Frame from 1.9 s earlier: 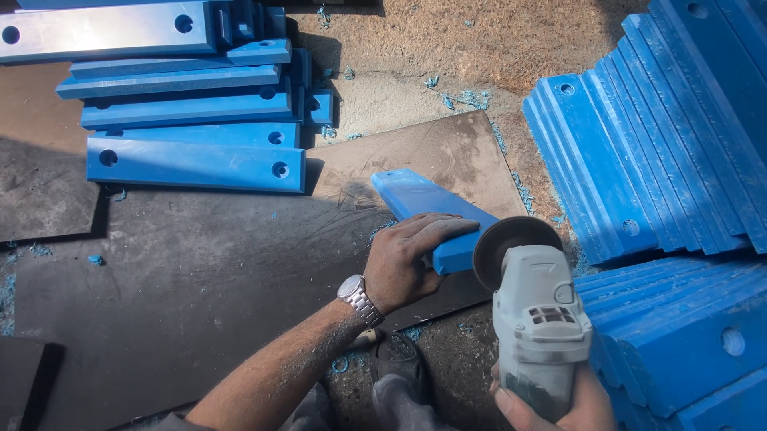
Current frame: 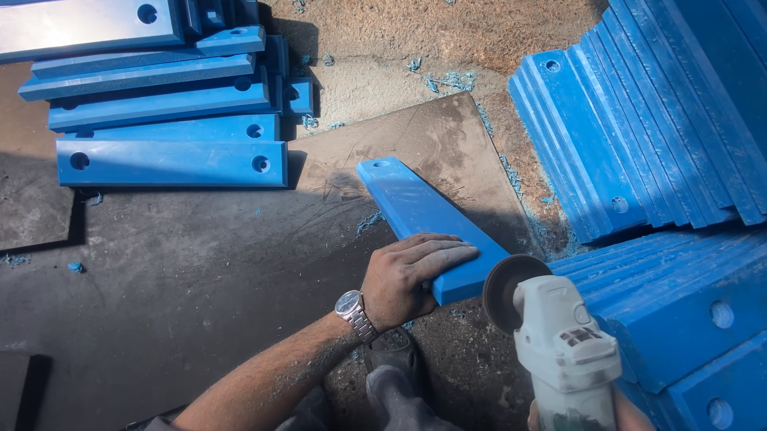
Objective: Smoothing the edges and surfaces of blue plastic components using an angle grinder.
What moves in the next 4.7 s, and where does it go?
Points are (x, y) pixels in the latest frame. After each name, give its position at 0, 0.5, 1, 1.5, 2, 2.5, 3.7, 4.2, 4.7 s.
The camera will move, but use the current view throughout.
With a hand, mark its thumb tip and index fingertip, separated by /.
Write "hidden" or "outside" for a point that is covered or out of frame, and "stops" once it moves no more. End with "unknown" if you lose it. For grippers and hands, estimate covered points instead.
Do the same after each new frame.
angle grinder: (566, 353) (552, 346) (538, 337) (495, 314) (465, 299) (366, 321) (427, 289) (347, 317) (300, 339)
blue plastic plate with two holes: (425, 225) (385, 198) (290, 278) (317, 286) (307, 297) (309, 296) (362, 267) (365, 270) (358, 271)
left hand: (452, 289)/(473, 250) (380, 226)/(369, 185) (349, 268)/(351, 240) (352, 281)/(355, 261) (266, 310)/(265, 295) (267, 307)/(264, 297) (262, 320)/(258, 294) (262, 323)/(259, 297) (262, 328)/(256, 303)

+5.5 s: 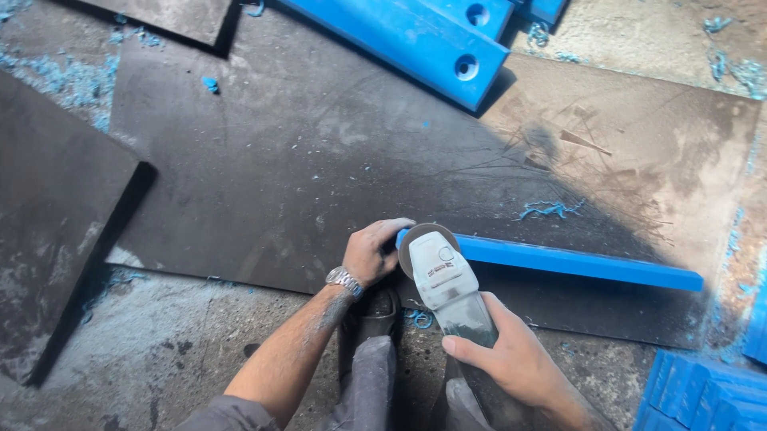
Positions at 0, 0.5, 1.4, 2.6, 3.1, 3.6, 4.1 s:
angle grinder: (455, 308) (658, 356) (676, 363) (720, 382) (762, 416) outside outside
blue plastic plate with two holes: (549, 260) (549, 263) (559, 264) (548, 238) outside (765, 287) (735, 281)
left hand: (403, 248)/(411, 222) (407, 248)/(420, 221) (437, 248)/(446, 237) (427, 236)/(437, 212) outside (709, 317)/outside (696, 324)/outside
right hand: (450, 342)/(456, 308) (639, 367)/(627, 353) (666, 374)/(644, 355) (711, 395)/(691, 369) outside/(732, 382) outside outside

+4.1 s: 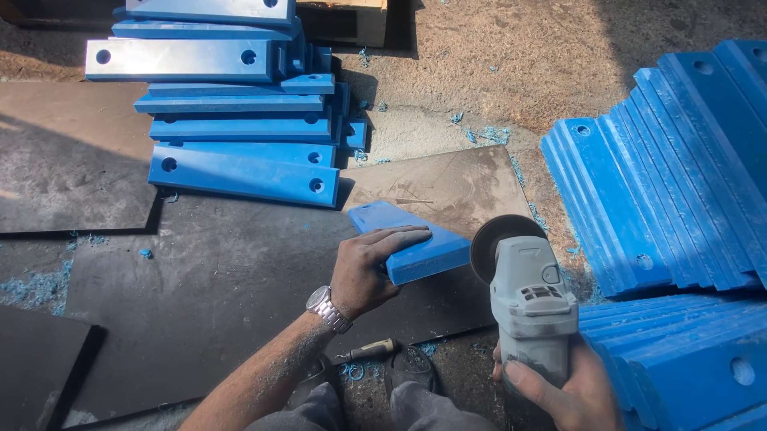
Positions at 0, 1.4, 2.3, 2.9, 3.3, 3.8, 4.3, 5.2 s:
angle grinder: (532, 321) (523, 332) (533, 366) (591, 349) (480, 318) (481, 288) (475, 290) (483, 286)
blue plastic plate with two holes: (405, 237) (405, 235) (422, 243) (395, 252) (289, 279) (288, 301) (289, 298) (279, 324)
left hand: (417, 267)/(426, 232) (436, 275)/(446, 235) (446, 291)/(458, 243) (404, 313)/(410, 267) (163, 356)/(198, 320) (226, 369)/(208, 376) (224, 374)/(206, 380) (176, 378)/(151, 378)
right hand: (516, 371)/(525, 326) (509, 392)/(517, 333) (553, 421)/(552, 360) (594, 388)/(572, 350) (469, 358)/(500, 317) (468, 323)/(493, 285) (461, 329)/(482, 293) (391, 280)/(392, 289)

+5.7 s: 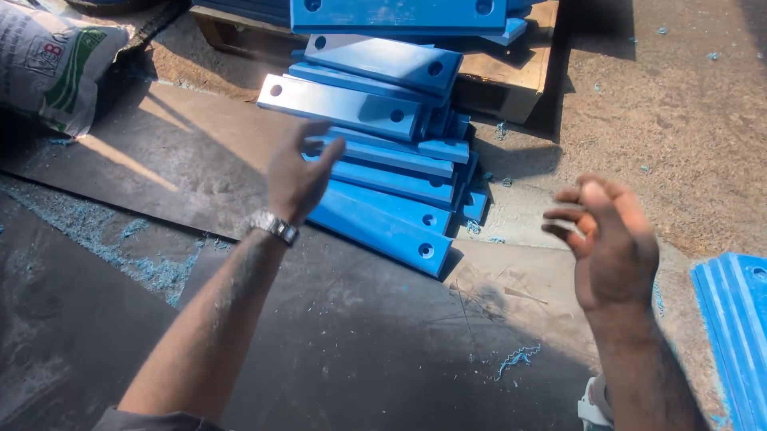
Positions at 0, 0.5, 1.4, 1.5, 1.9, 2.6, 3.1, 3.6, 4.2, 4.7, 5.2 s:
angle grinder: (596, 407) (596, 407) (596, 407) (596, 407) (596, 407) (596, 407) (596, 407) (613, 422) outside outside outside
blue plastic plate with two holes: (755, 335) (755, 335) outside outside outside (491, 366) (419, 378) (424, 358) (416, 348) (450, 365) (449, 367)
left hand: (340, 145)/(321, 125) (438, 378)/(436, 369) (498, 419)/(491, 408) (494, 419)/(487, 409) (478, 411)/(471, 406) (466, 402)/(481, 356) (388, 413)/(420, 346) (416, 389)/(433, 333) (401, 358)/(407, 336) (420, 365)/(425, 349) (416, 367)/(421, 349)

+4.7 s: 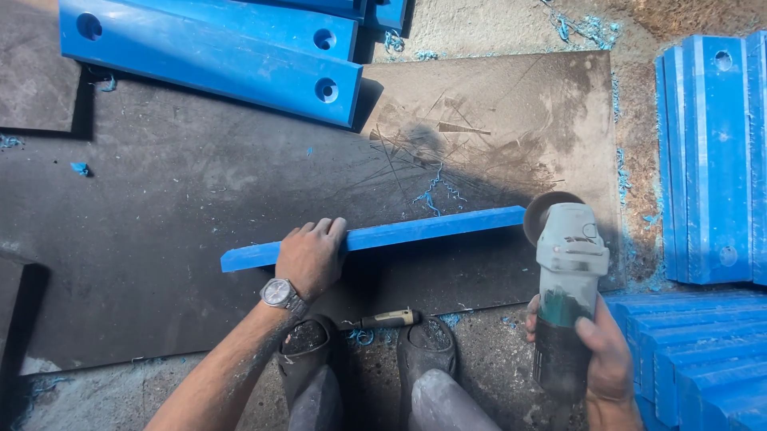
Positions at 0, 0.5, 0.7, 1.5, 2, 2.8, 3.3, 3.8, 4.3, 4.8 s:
angle grinder: (567, 287) (570, 286) (570, 282) (487, 284) (460, 294) (567, 301) (557, 289) (504, 284) (450, 293) (503, 279)
blue plastic plate with two holes: (374, 237) (374, 238) (374, 238) (375, 238) (374, 239) (386, 237) (388, 237) (466, 223) (468, 217) (459, 220)
left hand: (338, 248)/(340, 228) (333, 250)/(336, 228) (333, 249)/(336, 229) (335, 248)/(335, 231) (336, 250)/(334, 234) (255, 266)/(258, 243) (255, 270)/(262, 242) (336, 253)/(348, 228) (341, 265)/(349, 236) (335, 267)/(339, 236)
right hand: (581, 320)/(558, 281) (572, 302)/(556, 278) (573, 301)/(557, 274) (485, 322)/(474, 289) (472, 324)/(460, 295) (575, 318)/(553, 294) (560, 307)/(542, 282) (505, 308)/(491, 281) (457, 320)/(450, 289) (501, 297)/(489, 273)

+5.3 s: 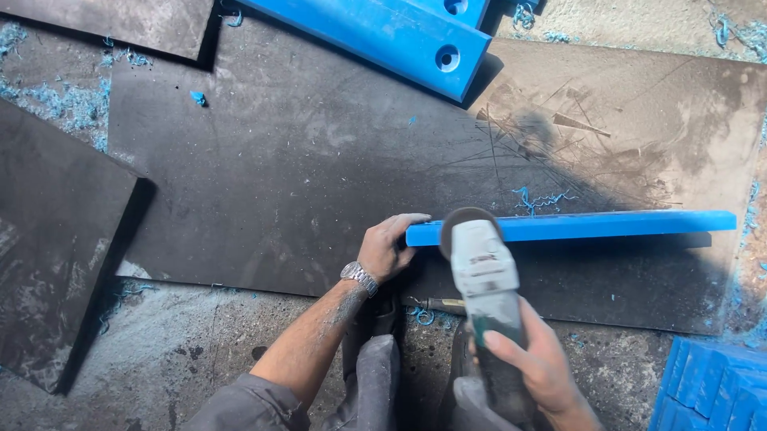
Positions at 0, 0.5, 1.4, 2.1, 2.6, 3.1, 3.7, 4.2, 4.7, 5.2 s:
angle grinder: (489, 302) (457, 295) (510, 314) (575, 312) (600, 322) (708, 354) (643, 315) (724, 355) (741, 400) outside
blue plastic plate with two holes: (570, 226) (571, 227) (566, 232) (564, 230) (551, 236) (580, 235) (570, 232) (518, 232) (600, 208) outside
left hand: (415, 243)/(426, 215) (417, 243)/(421, 216) (413, 245)/(424, 217) (411, 247)/(424, 217) (411, 246)/(426, 220) (453, 252)/(462, 222) (452, 244)/(467, 223) (389, 253)/(391, 219) (493, 218)/(505, 154) (747, 371)/outside
right hand: (490, 336)/(479, 300) (463, 331)/(457, 291) (513, 345)/(497, 311) (581, 332)/(553, 314) (616, 341)/(581, 317) (710, 368)/(675, 336) (651, 315)/(618, 301) (743, 350)/(701, 327) (731, 416)/(707, 367) outside

